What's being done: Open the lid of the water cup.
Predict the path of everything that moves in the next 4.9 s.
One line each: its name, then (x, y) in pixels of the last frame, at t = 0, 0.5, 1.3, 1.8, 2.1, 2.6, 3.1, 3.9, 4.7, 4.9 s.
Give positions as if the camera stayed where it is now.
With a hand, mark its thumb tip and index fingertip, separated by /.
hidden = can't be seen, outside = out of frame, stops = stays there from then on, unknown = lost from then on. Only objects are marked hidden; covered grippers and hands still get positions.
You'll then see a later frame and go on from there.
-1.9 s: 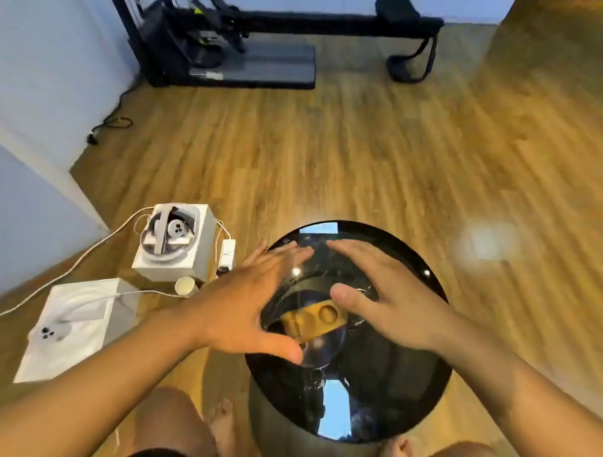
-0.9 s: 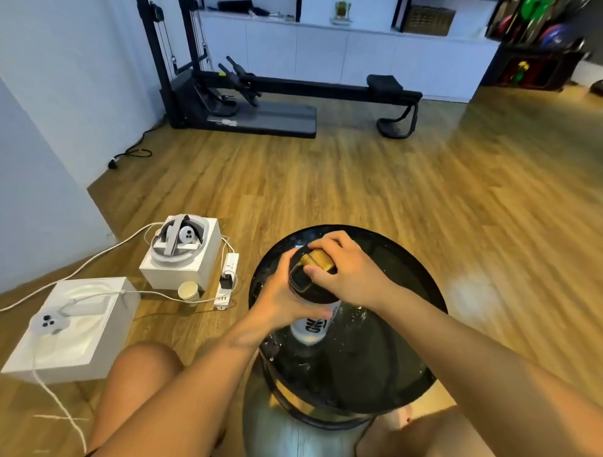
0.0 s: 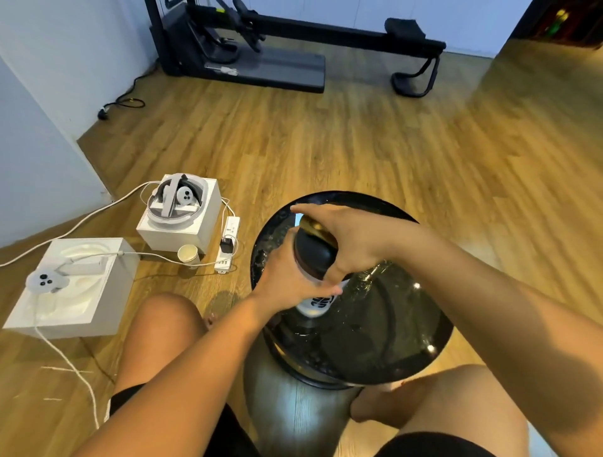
left hand: (341, 289)/(307, 227) (341, 291)/(314, 228) (341, 292)/(312, 228) (341, 292)/(312, 237) (341, 290)/(318, 242) (341, 291)/(318, 245) (342, 292)/(314, 235) (343, 292)/(315, 232) (341, 292)/(314, 238) (343, 294)/(312, 236)
right hand: (313, 281)/(298, 203) (320, 289)/(290, 214) (293, 258)/(315, 209) (291, 235)/(320, 213) (285, 254)/(293, 230) (284, 247)/(293, 199) (304, 281)/(284, 204) (291, 223)/(333, 220) (298, 256)/(315, 213) (329, 294)/(286, 236)

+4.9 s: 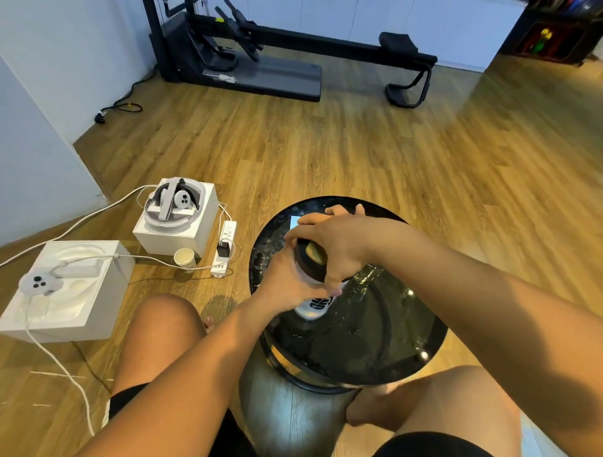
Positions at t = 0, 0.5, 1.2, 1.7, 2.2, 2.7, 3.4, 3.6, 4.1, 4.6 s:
left hand: (342, 294)/(311, 238) (341, 292)/(317, 239) (323, 292)/(313, 261) (343, 293)/(317, 249) (325, 284)/(311, 249) (334, 290)/(313, 238) (325, 265)/(317, 246) (331, 279)/(316, 243) (341, 292)/(322, 239) (321, 277)/(314, 250)
right hand: (329, 294)/(287, 237) (316, 270)/(280, 229) (293, 277)/(281, 248) (300, 269)/(290, 247) (304, 272)/(295, 243) (305, 247)/(307, 234) (303, 279)/(301, 257) (292, 259)/(306, 240) (298, 247)/(303, 203) (284, 263)/(282, 237)

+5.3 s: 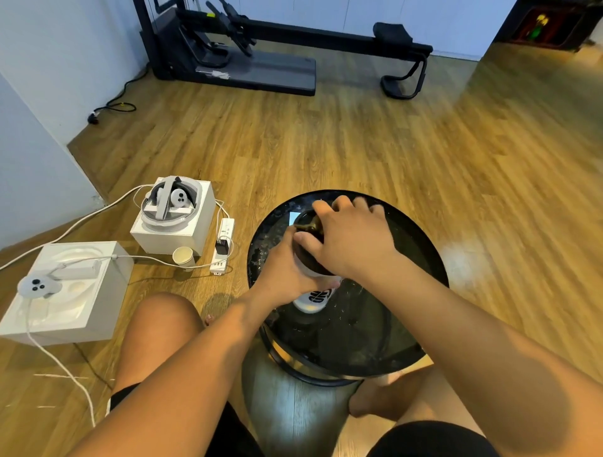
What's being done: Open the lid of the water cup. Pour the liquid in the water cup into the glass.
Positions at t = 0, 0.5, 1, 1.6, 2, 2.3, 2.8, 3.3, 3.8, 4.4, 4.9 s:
translucent plastic shaker cup: (315, 284) (314, 284) (316, 284) (314, 286) (316, 282) (315, 286) (316, 282) (322, 267) (323, 264) (319, 264) (335, 247)
black lid with gold flip cap: (322, 242) (322, 242) (322, 242) (322, 244) (323, 243) (323, 242) (324, 243) (418, 246) (400, 306) (398, 302) (399, 297)
left hand: (338, 285)/(313, 241) (325, 285)/(317, 255) (339, 285)/(314, 234) (293, 256)/(309, 263) (339, 285)/(311, 236) (323, 287)/(309, 239) (338, 286)/(313, 236) (341, 286)/(314, 230) (342, 286)/(306, 234) (346, 292)/(306, 245) (349, 280)/(336, 214)
right hand: (300, 234)/(315, 210) (285, 251)/(298, 223) (299, 250)/(303, 200) (276, 257)/(296, 260) (301, 239)/(313, 210) (289, 255)/(284, 237) (296, 252)/(301, 198) (394, 252)/(414, 193) (379, 317)/(397, 270) (377, 309)/(404, 271) (378, 303)/(408, 266)

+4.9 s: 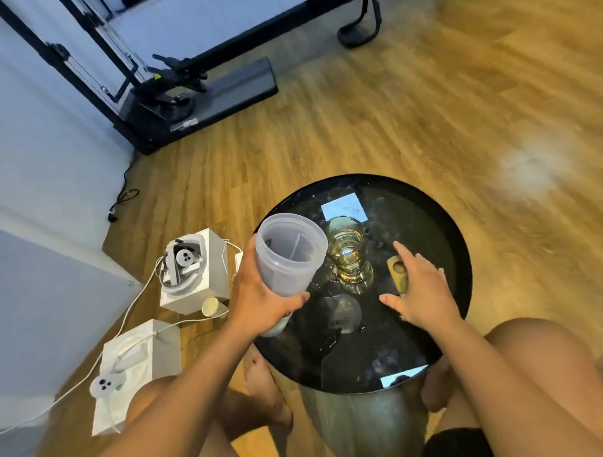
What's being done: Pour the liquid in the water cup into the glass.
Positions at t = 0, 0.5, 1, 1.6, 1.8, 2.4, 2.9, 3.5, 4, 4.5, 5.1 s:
translucent plastic shaker cup: (283, 270) (283, 263) (285, 261) (278, 258) (278, 259) (277, 256) (274, 256) (275, 254) (274, 252) stops
black lid with gold flip cap: (400, 281) (402, 277) (396, 275) (398, 276) (398, 276) (398, 276) (398, 276) (416, 255) stops
left hand: (312, 299)/(270, 234) (306, 289)/(280, 223) (300, 292)/(292, 227) (291, 288)/(285, 220) (291, 288)/(284, 221) (287, 286)/(286, 219) (285, 287)/(283, 220) (287, 284)/(285, 218) stops
right hand: (379, 296)/(397, 241) (382, 290)/(400, 247) (379, 292)/(392, 247) (380, 293)/(395, 247) (379, 292)/(395, 247) (379, 292)/(394, 246) (379, 292)/(393, 247) (425, 237)/(419, 230) (429, 240)/(412, 237) (428, 239)/(412, 238) (423, 240)/(411, 239)

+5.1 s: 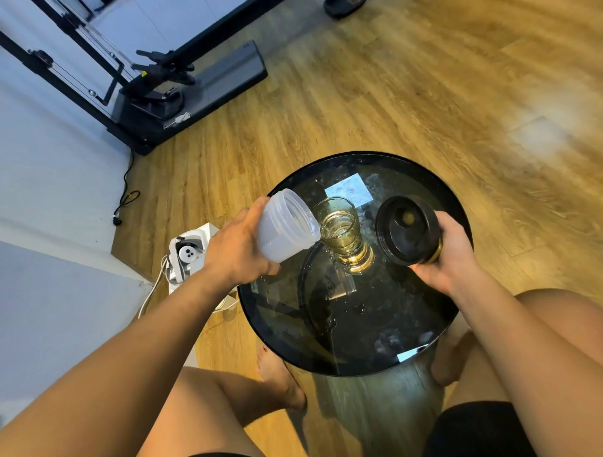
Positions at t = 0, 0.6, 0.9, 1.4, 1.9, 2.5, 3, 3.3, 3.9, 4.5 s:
black lid with gold flip cap: (408, 230) (394, 237) (392, 239) stops
right hand: (417, 214)/(404, 214) (396, 222)/(393, 203) (390, 229)/(387, 211) stops

